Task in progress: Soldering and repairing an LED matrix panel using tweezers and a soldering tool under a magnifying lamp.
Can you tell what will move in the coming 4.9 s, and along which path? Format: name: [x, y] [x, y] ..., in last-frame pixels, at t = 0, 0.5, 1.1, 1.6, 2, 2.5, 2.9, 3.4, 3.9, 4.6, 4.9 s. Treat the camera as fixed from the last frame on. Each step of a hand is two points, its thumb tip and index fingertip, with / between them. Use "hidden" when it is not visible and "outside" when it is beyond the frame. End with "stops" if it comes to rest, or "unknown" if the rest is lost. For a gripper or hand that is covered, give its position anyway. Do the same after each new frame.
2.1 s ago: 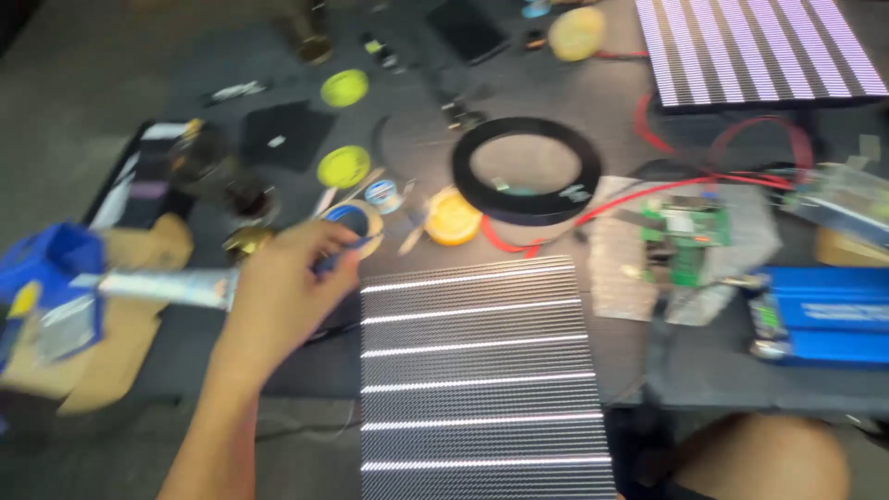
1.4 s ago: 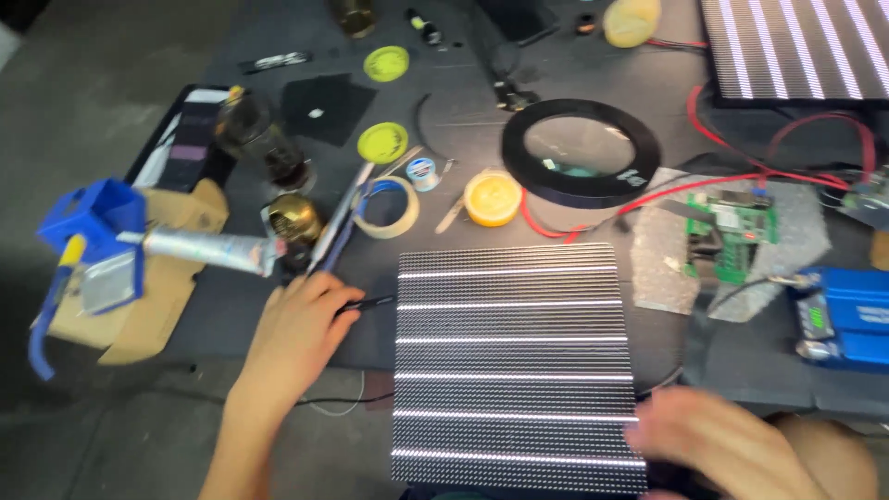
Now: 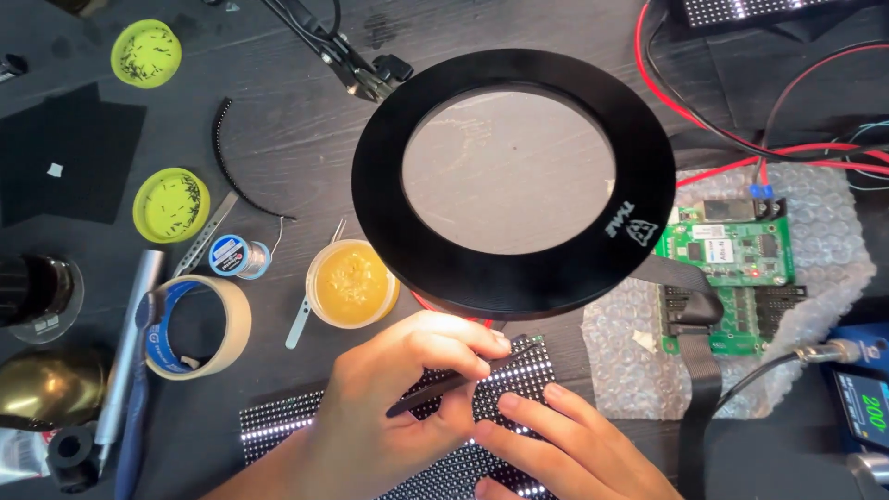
left hand: [462, 375]/[479, 377] [455, 366]/[471, 371] [450, 369]/[463, 372] [449, 369]/[462, 375] [458, 375]/[465, 379] [457, 376]/[463, 379] [460, 377]/[458, 378] [453, 374]/[458, 380] stops
right hand: [485, 483]/[482, 426] [491, 478]/[486, 420] [481, 469]/[478, 419] [480, 471]/[479, 417] [480, 469]/[478, 416] [501, 478]/[481, 422] [476, 469]/[478, 414] [476, 466]/[479, 414] [471, 467]/[480, 415] stops

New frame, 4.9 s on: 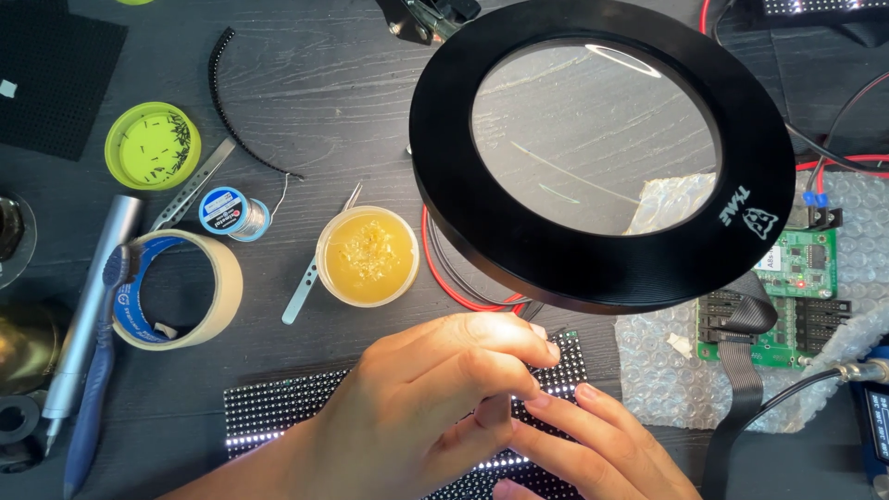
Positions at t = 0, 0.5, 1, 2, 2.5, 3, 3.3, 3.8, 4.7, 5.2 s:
left hand: [519, 394]/[525, 392] [519, 398]/[526, 394] [519, 402]/[527, 395] [515, 399]/[522, 394] [516, 400]/[523, 396] [515, 398]/[522, 394] [517, 405]/[524, 395] [516, 398]/[524, 395] [511, 394]/[519, 392] [485, 379]/[495, 384]

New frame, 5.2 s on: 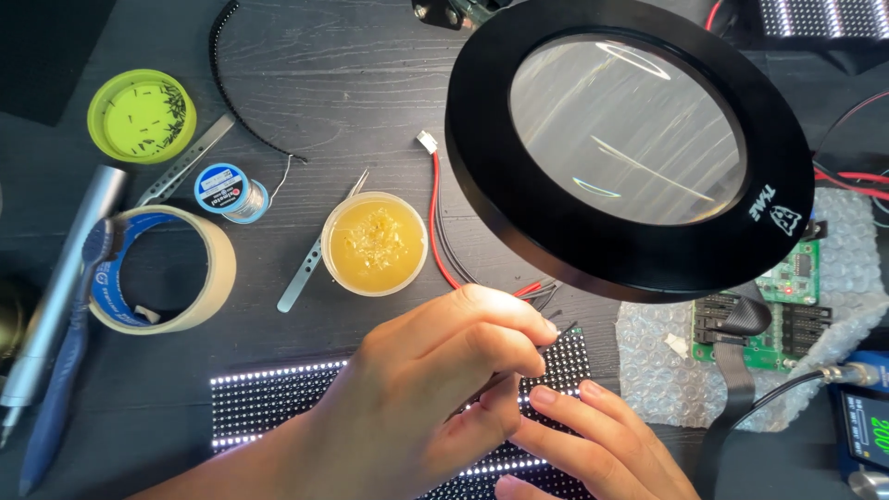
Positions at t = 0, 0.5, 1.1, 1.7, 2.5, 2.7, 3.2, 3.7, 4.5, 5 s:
black curved-tip tweezers: [495, 385] [479, 397] [456, 416] [244, 185] [260, 212] stops
silver straight tweezers: [318, 244] [318, 244] [318, 244] [318, 244] [266, 183] [324, 315] [526, 401] [485, 325] [494, 284] [495, 286]
left hand: [512, 370]/[527, 374] [516, 427]/[528, 436] [461, 435]/[469, 439] [202, 313]/[203, 188] [232, 251]/[198, 249] [323, 357]/[331, 335] [560, 443]/[545, 409] [504, 335]/[514, 327] [484, 311]/[499, 291] [484, 313]/[494, 293]
right hand: [496, 471]/[519, 421] [605, 485]/[627, 432] [563, 495]/[561, 464] outside outside outside outside [526, 473]/[501, 472] [520, 460]/[525, 413] [523, 461]/[526, 413]

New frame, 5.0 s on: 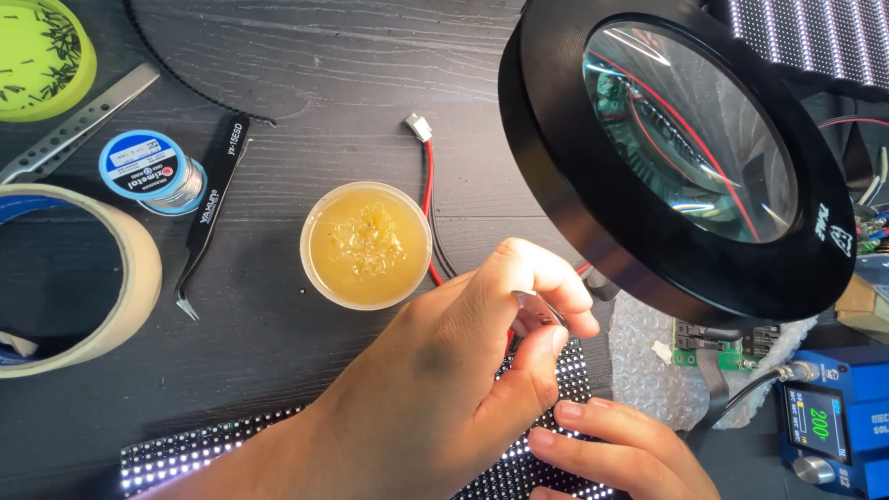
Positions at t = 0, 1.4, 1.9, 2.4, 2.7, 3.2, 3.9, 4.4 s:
black ring magnifying lamp: [683, 137] [683, 137] [682, 132] [629, 172] stops
left hand: [542, 342]/[559, 320] [554, 342]/[575, 330] [549, 339]/[560, 336] [526, 349]/[444, 384] [522, 355]/[440, 382] [523, 326]/[479, 339] [527, 346]/[464, 366] [521, 332]/[483, 358]
right hand: [537, 491]/[543, 440] outside/[539, 481] [767, 385]/[817, 333] [681, 401]/[658, 412] [716, 482]/[766, 496] [565, 492]/[583, 393] stops

